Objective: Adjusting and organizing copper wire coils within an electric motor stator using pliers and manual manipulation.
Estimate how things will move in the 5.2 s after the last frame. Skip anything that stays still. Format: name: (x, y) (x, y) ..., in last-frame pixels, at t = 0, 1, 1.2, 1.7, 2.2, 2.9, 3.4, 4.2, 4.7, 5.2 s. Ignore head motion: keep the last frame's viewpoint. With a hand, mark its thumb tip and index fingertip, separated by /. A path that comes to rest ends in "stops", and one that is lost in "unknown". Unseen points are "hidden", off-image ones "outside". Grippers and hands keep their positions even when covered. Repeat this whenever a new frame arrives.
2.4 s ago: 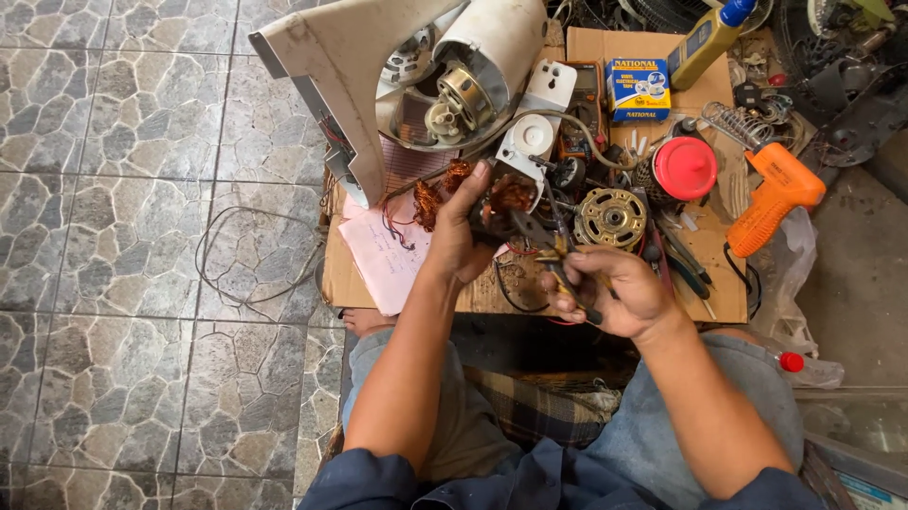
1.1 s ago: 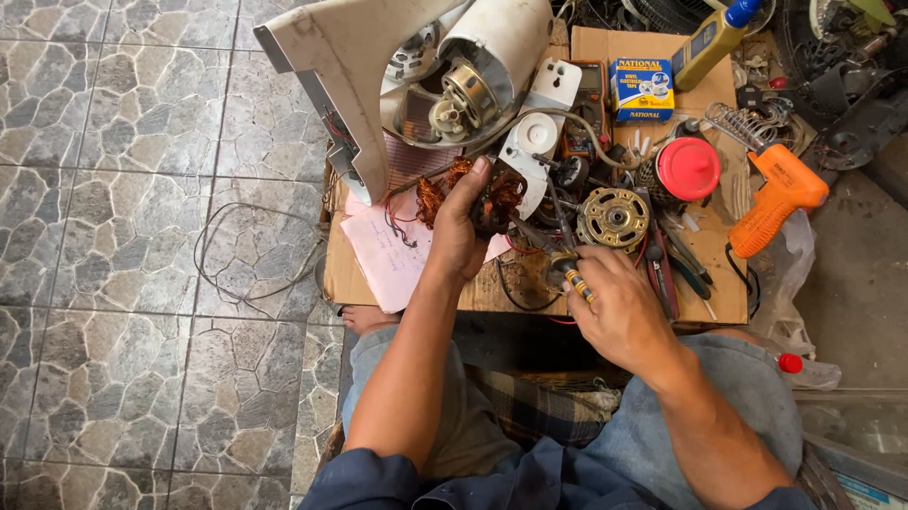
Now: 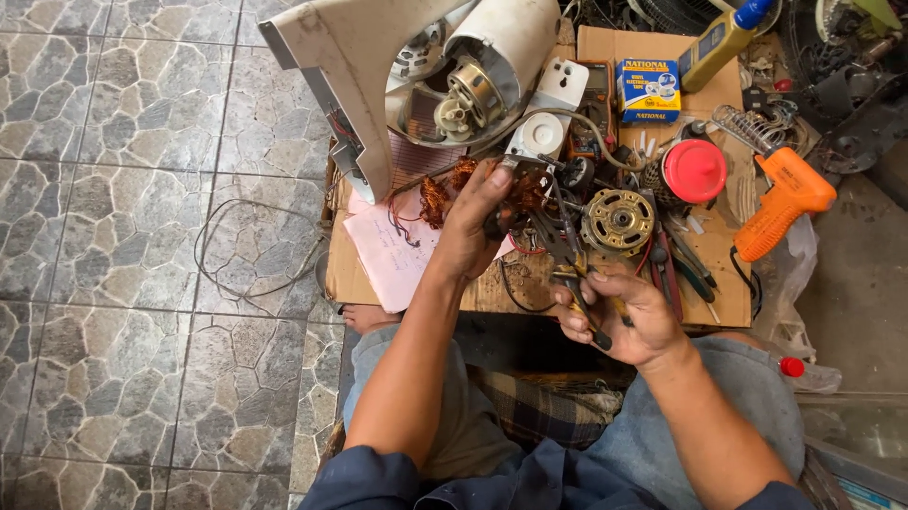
motor stator with copper coils: (514, 198) (497, 196) (505, 198) (518, 197) (504, 197) (493, 193) (496, 193) (519, 201) stops
yellow and black needle-nose pliers: (570, 275) (555, 239) (549, 249) (565, 261) (552, 244) (562, 238) (562, 239) (547, 254) (562, 257) (560, 250)
left hand: (502, 177)/(511, 159) (508, 177)/(497, 171) (519, 175)/(510, 169) (508, 181)/(512, 170) (494, 175)/(501, 181) (459, 146)/(495, 154) (462, 149)/(495, 155) (524, 182)/(515, 187) (529, 187)/(525, 185) (530, 179)/(523, 192)
right hand: (599, 276)/(592, 299) (569, 271)/(571, 252) (556, 286)/(571, 278) (586, 284)/(569, 280) (569, 277)/(571, 254) (593, 280)/(587, 251) (593, 282)/(585, 256) (564, 292)/(570, 275) (582, 282)/(567, 277) (578, 284)/(579, 272)

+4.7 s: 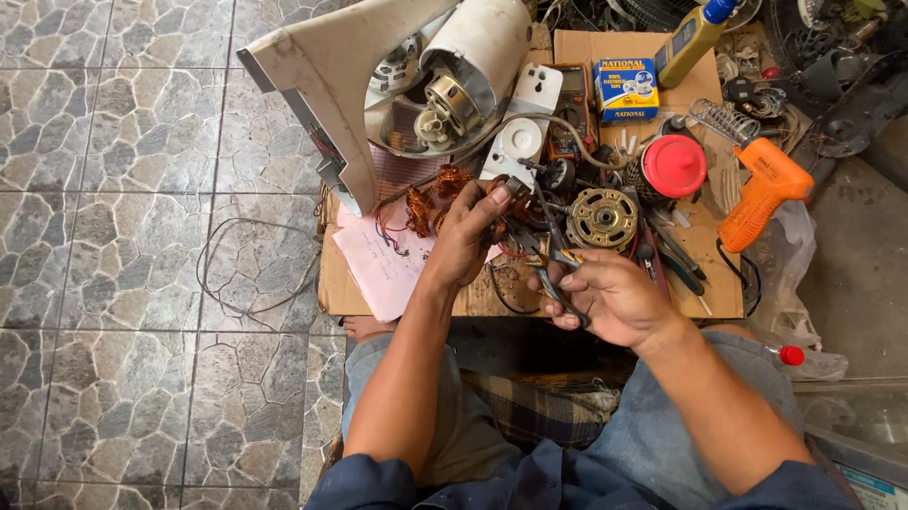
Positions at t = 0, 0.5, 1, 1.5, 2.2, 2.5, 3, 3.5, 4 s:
motor stator with copper coils: (508, 207) (505, 207) (494, 206) (508, 204) (501, 206) (480, 196) (477, 189) (485, 192) (478, 194)
yellow and black needle-nose pliers: (546, 258) (546, 251) (533, 244) (549, 257) (552, 232) (563, 247) (566, 250) (540, 256) (547, 243)
left hand: (507, 191)/(506, 189) (508, 183)/(505, 196) (494, 177)/(492, 192) (502, 194)/(504, 184) (479, 171)/(504, 182) (439, 164)/(477, 157) (458, 172)/(468, 170) (455, 166)/(479, 162) (468, 179)/(485, 178)
right hand: (567, 282)/(553, 277) (566, 284)/(567, 272) (557, 283)/(549, 263) (571, 283)/(557, 274) (575, 268)/(568, 246) (585, 287)/(580, 262) (571, 288)/(562, 273) (549, 281)/(534, 270) (559, 268)/(544, 262)

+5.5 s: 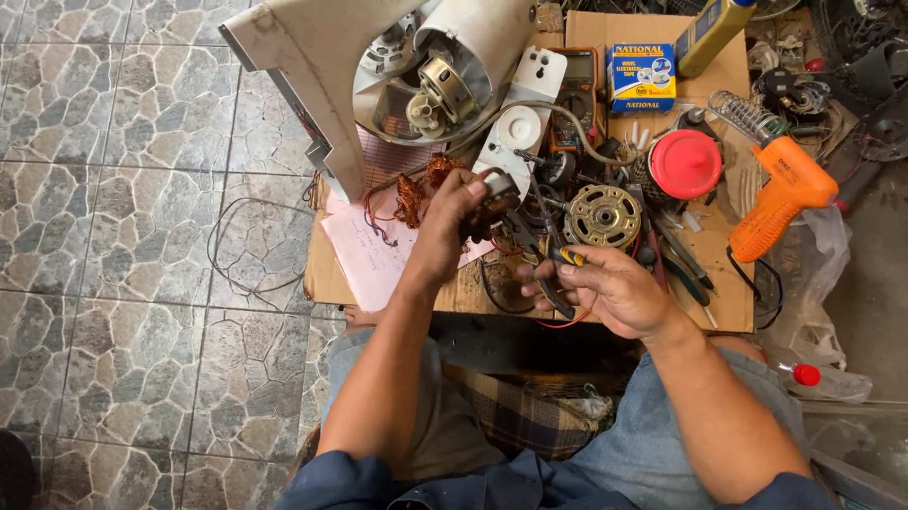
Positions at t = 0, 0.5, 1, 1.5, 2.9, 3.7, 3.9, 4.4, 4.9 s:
motor stator with copper coils: (490, 203) (491, 196) (487, 194) (472, 187) (573, 229) (562, 220) (563, 217) (501, 205) (502, 206)
yellow and black needle-nose pliers: (548, 254) (537, 244) (535, 245) (542, 247) (511, 239) stops
left hand: (481, 188)/(487, 188) (478, 178)/(485, 181) (472, 170)/(478, 181) (434, 148)/(473, 163) (572, 217)/(547, 209) (553, 202)/(535, 207) (558, 201)/(541, 209) (477, 161)/(506, 176) (482, 181)/(493, 182)
right hand: (566, 269)/(541, 270) (533, 273)/(545, 269) (533, 278)/(537, 279) (558, 263)/(538, 268) (562, 222)/(573, 188) (552, 232)/(572, 204) (565, 221)/(573, 200) (556, 236)/(563, 215) (563, 239)/(562, 212)

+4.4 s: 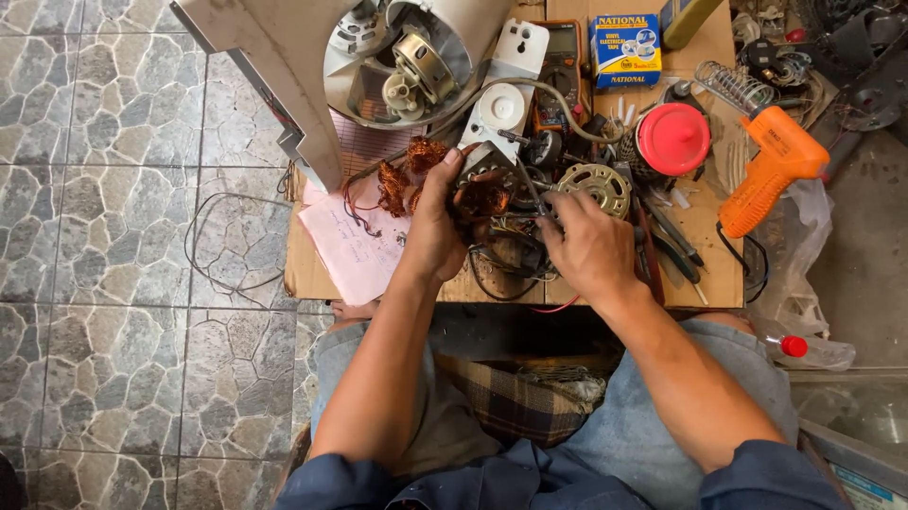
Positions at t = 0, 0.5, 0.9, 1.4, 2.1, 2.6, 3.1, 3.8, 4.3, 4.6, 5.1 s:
motor stator with copper coils: (481, 190) (483, 191) (487, 194) (513, 204) (480, 193) (525, 228) (524, 220) (477, 186) (499, 183) (504, 188) (516, 190)
thin dark-handled screwdriver: (541, 205) (538, 201) (567, 202) (555, 224) (569, 217) (569, 230) (585, 196) (527, 234) (539, 233) (555, 239) (569, 239)
left hand: (453, 144)/(486, 160) (460, 166)/(473, 167) (475, 178)/(474, 155) (503, 185)/(504, 173) (446, 157)/(494, 154) (530, 168)/(522, 169) (496, 180)/(503, 177) (448, 166)/(460, 142) (529, 212)/(486, 141) (540, 225)/(461, 146) (549, 232)/(488, 162)
right hand: (541, 221)/(548, 199) (549, 224)/(547, 196) (584, 226)/(563, 212) (519, 237)/(523, 226) (550, 229)/(550, 206) (529, 238)/(545, 206) (567, 210)/(561, 219) (531, 242)/(515, 220) (536, 242)/(524, 221) (541, 239)/(536, 224) (548, 236)/(542, 234)

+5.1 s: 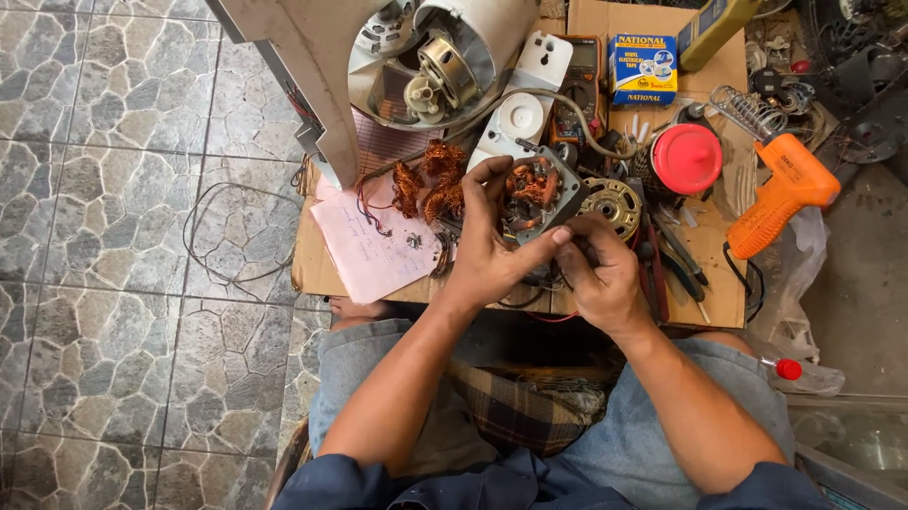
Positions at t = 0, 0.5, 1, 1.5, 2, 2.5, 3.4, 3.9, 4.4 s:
motor stator with copper coils: (535, 194) (553, 206) (533, 184) (505, 185) (481, 175) (473, 168) (465, 161) (474, 166) (481, 166)
yellow and black needle-nose pliers: (512, 244) (512, 244) (512, 244) (512, 244) (512, 244) (506, 244) (544, 255) (507, 254) (512, 255)
thin dark-handled screwdriver: (582, 246) (592, 252) (572, 237) (553, 232) (564, 227) (545, 202) (545, 202) hidden hidden
left hand: (565, 238)/(508, 165) (576, 251)/(525, 175) (537, 198)/(502, 160) (471, 168)/(483, 159) (450, 150)/(476, 143) (431, 143)/(471, 131) (443, 145)/(446, 139) (456, 144)/(456, 140) (454, 140)/(479, 140)
right hand: (561, 242)/(555, 240) (568, 238)/(557, 237) (564, 237)/(559, 223) (558, 239)/(546, 218) (568, 232)/(557, 212) (517, 273)/(516, 232) (563, 277)/(584, 246) (534, 251)/(530, 270) (546, 252)/(534, 274)

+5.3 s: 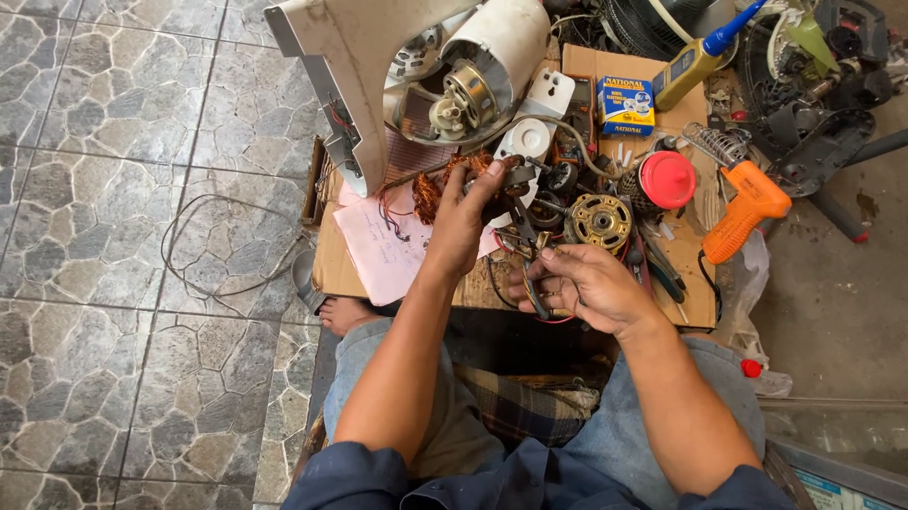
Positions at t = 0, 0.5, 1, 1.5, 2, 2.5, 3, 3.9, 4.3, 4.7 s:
motor stator with copper coils: (504, 187) (498, 191) (481, 201) (499, 187) (495, 189) (509, 190) (490, 191) stops
yellow and black needle-nose pliers: (531, 251) (538, 242) (538, 249) (542, 247) (552, 253) (540, 249) (529, 242) (548, 253) stops
left hand: (495, 167)/(472, 164) (494, 165)/(505, 175) (459, 149)/(484, 168) (494, 152)/(494, 157) (479, 156)/(505, 176) (510, 176)/(469, 173) (469, 149)/(489, 176) (464, 159)/(476, 158) (450, 155)/(489, 170) (445, 157)/(483, 156)
right hand: (542, 251)/(532, 273) (525, 261)/(539, 271) (533, 268)/(543, 260) (534, 266)/(556, 271) (557, 270)/(547, 285) (552, 243)/(542, 267) (521, 261)/(543, 263) (546, 279)/(550, 269) (559, 272)/(543, 276) (572, 264)/(551, 279)

